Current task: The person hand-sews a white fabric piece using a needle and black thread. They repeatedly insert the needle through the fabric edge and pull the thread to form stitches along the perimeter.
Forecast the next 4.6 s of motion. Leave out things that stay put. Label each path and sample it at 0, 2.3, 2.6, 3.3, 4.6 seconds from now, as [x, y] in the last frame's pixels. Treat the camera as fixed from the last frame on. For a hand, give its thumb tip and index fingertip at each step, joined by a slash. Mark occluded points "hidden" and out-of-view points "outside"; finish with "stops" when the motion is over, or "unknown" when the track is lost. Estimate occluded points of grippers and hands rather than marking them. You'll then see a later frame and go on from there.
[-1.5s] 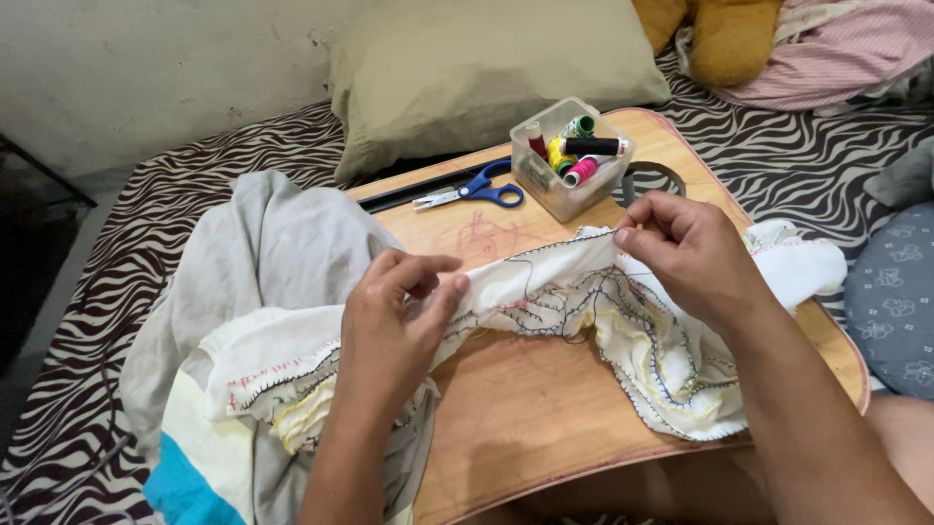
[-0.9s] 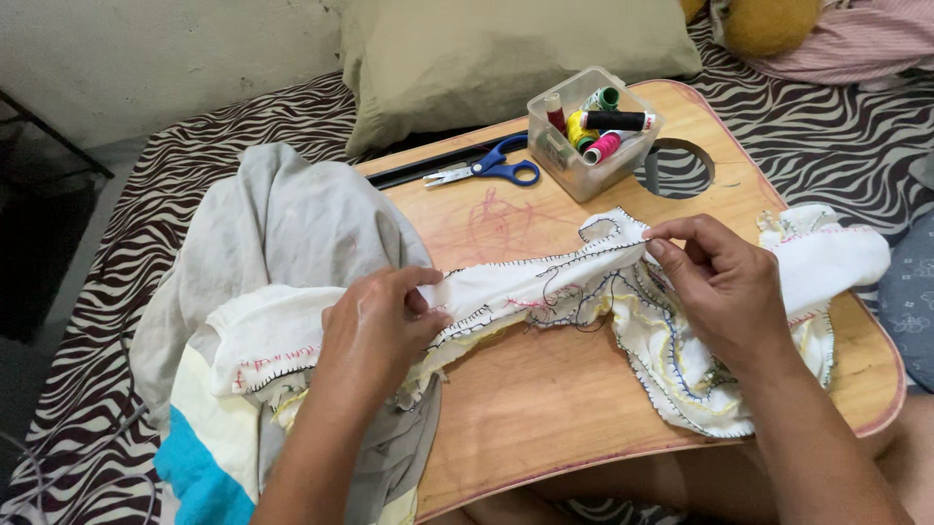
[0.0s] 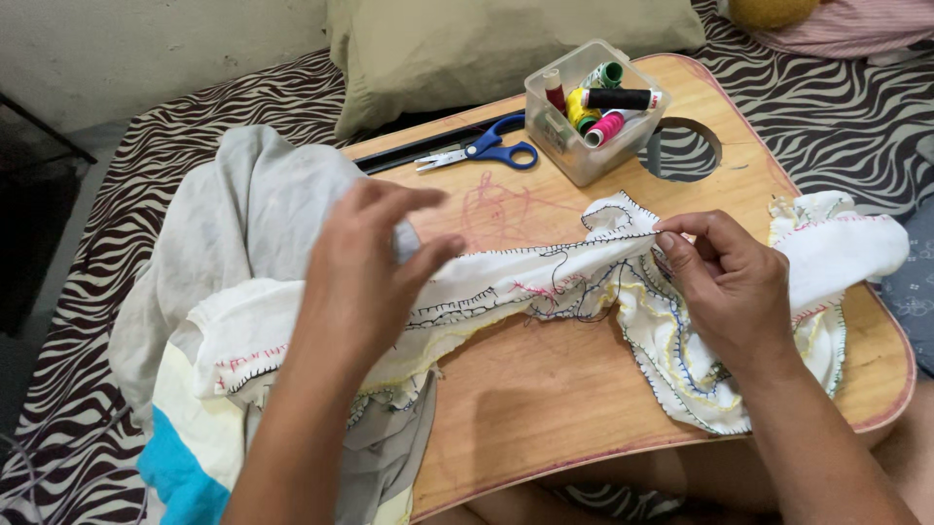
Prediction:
white fabric piece with stitched edges: [562, 280] [560, 279] [551, 275] [562, 230] [587, 225]
sewing needle with black thread: [642, 245] hidden hidden [490, 248] [513, 250]
left hand: [464, 252]/[438, 208] [494, 253]/[488, 247] [498, 250]/[492, 242] [483, 233]/[476, 229] [502, 242]/[497, 235]

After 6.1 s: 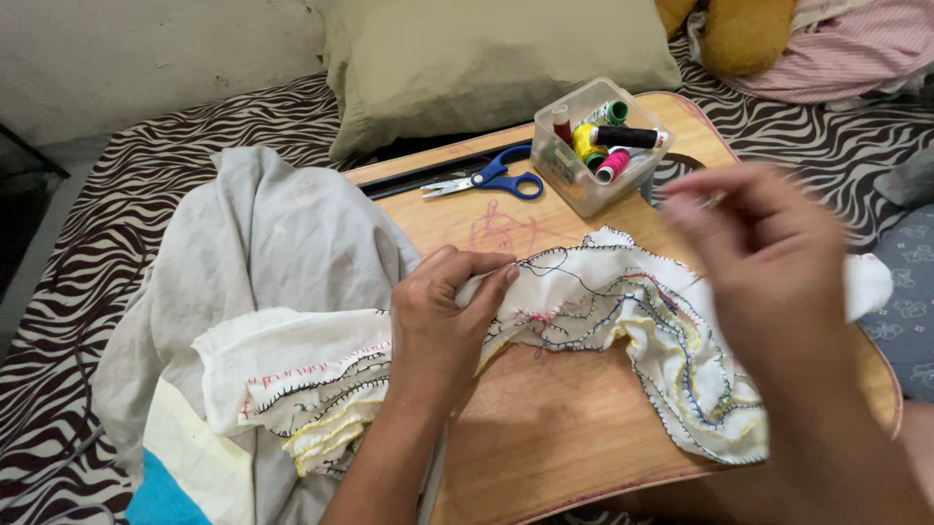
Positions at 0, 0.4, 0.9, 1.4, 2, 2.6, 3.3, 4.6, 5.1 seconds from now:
white fabric piece with stitched edges: [576, 299] [537, 310] [571, 298] [568, 300] [569, 300] [561, 302] [540, 316] [543, 302] [567, 305]
sewing needle with black thread: [668, 207] [531, 269] [615, 197] [696, 186] [749, 168] [578, 278] [515, 270] [552, 262] [669, 83]
left hand: [512, 272]/[507, 262] [513, 276]/[507, 262] [512, 281]/[505, 268] [514, 278]/[507, 269] [508, 277]/[500, 272] [502, 273]/[492, 270] [511, 277]/[501, 271] [490, 275]/[483, 264] [492, 280]/[483, 271]
right hand: [670, 202]/[673, 188] [546, 277]/[547, 260] [639, 192]/[641, 193] [745, 147]/[730, 157] outside [590, 244]/[585, 229] [524, 258]/[529, 261] [559, 259]/[560, 255] [698, 67]/[661, 62]

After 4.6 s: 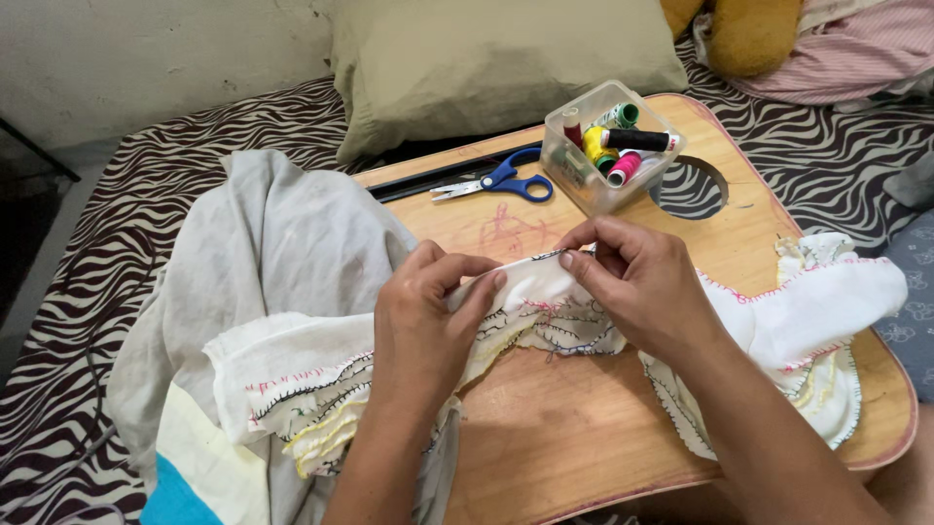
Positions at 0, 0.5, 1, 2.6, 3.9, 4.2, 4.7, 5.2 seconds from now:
white fabric piece with stitched edges: [552, 303] [576, 306] [570, 309] [577, 311] [566, 257] stops
sewing needle with black thread: [560, 262] [679, 83] outside [565, 251] [516, 275] stops
left hand: [499, 276]/[491, 265] [501, 282]/[491, 272] [510, 289]/[502, 283] [527, 302]/[519, 296] [490, 269]/[487, 271] [493, 270]/[486, 269] stops
right hand: [567, 260]/[568, 256] [709, 66]/[671, 62] outside outside [537, 305]/[528, 298] stops

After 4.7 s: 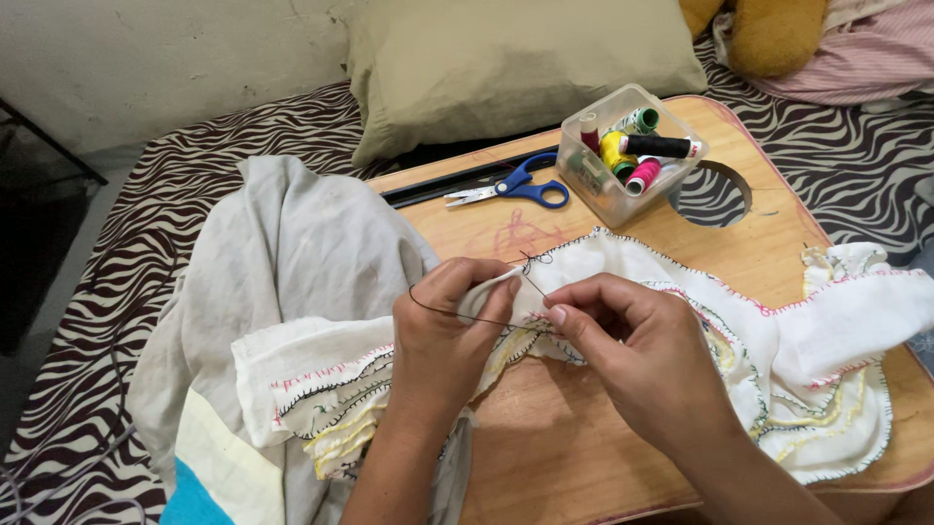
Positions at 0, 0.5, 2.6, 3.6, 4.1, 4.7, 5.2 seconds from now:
white fabric piece with stitched edges: [584, 265] [587, 263] [578, 304] [580, 305] [581, 308] [570, 310] [556, 308]
sewing needle with black thread: [536, 287] [533, 290] [680, 277] [595, 228] [639, 201] [626, 214] [589, 280]
right hand: [555, 315]/[549, 307] [549, 312]/[542, 309] [807, 162]/[813, 162] [620, 224]/[616, 224] [679, 186]/[678, 188] [665, 199]/[660, 199] [628, 260]/[601, 249]

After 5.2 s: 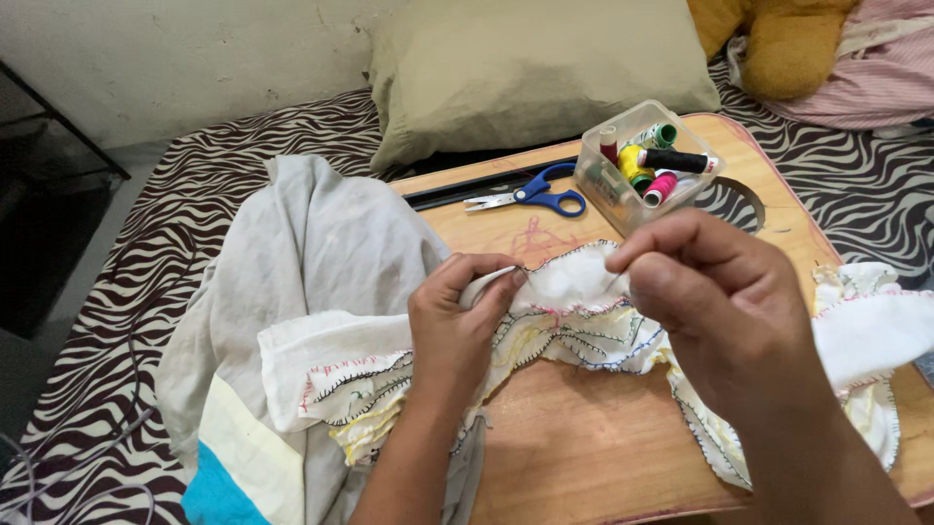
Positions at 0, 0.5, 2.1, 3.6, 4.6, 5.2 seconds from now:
white fabric piece with stitched edges: [575, 309] [560, 315] [594, 318] [582, 276] [537, 318] [572, 313]
sewing needle with black thread: [613, 280] [560, 290] outside [529, 287] [534, 283] [587, 221]
right hand: [652, 262]/[626, 252] [577, 279]/[571, 270] [453, 17]/[408, 12] [544, 322]/[530, 309] [543, 295]/[538, 277] [619, 191]/[606, 192]

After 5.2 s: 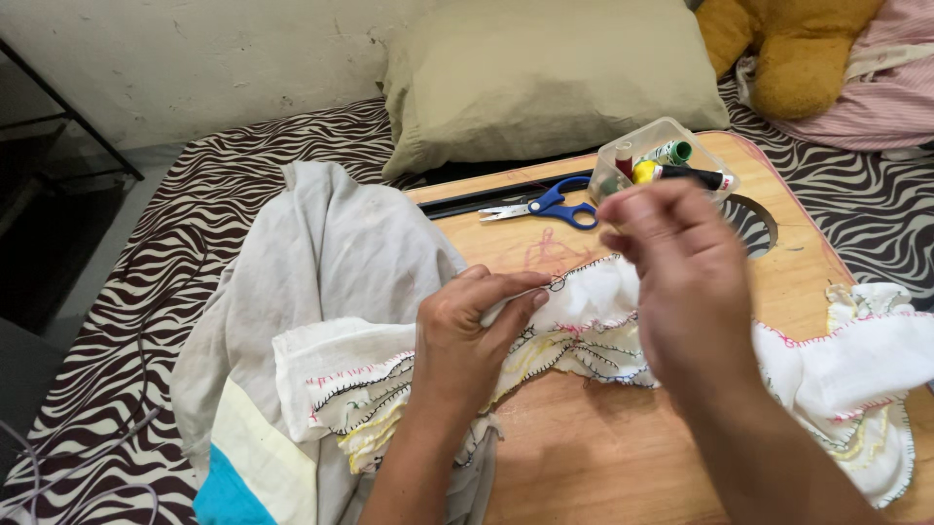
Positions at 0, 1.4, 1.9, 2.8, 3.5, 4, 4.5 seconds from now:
white fabric piece with stitched edges: [587, 321] [552, 328] [578, 320] [589, 321] [588, 324] [587, 322] [574, 330]
sewing needle with black thread: [606, 229] [540, 284] [576, 272] [650, 237] [674, 212] [666, 208] [559, 310]
left hand: [540, 296]/[542, 278] [528, 292]/[522, 275] [526, 292]/[523, 272] [524, 293]/[520, 275] [523, 292]/[516, 277] [521, 288]/[514, 279] [531, 295]/[528, 286]
right hand: [639, 199]/[626, 200] [555, 295]/[553, 276] [593, 271]/[591, 271] [680, 235]/[676, 234] [730, 205]/[722, 205] [724, 198]/[708, 196] [590, 293]/[566, 259]

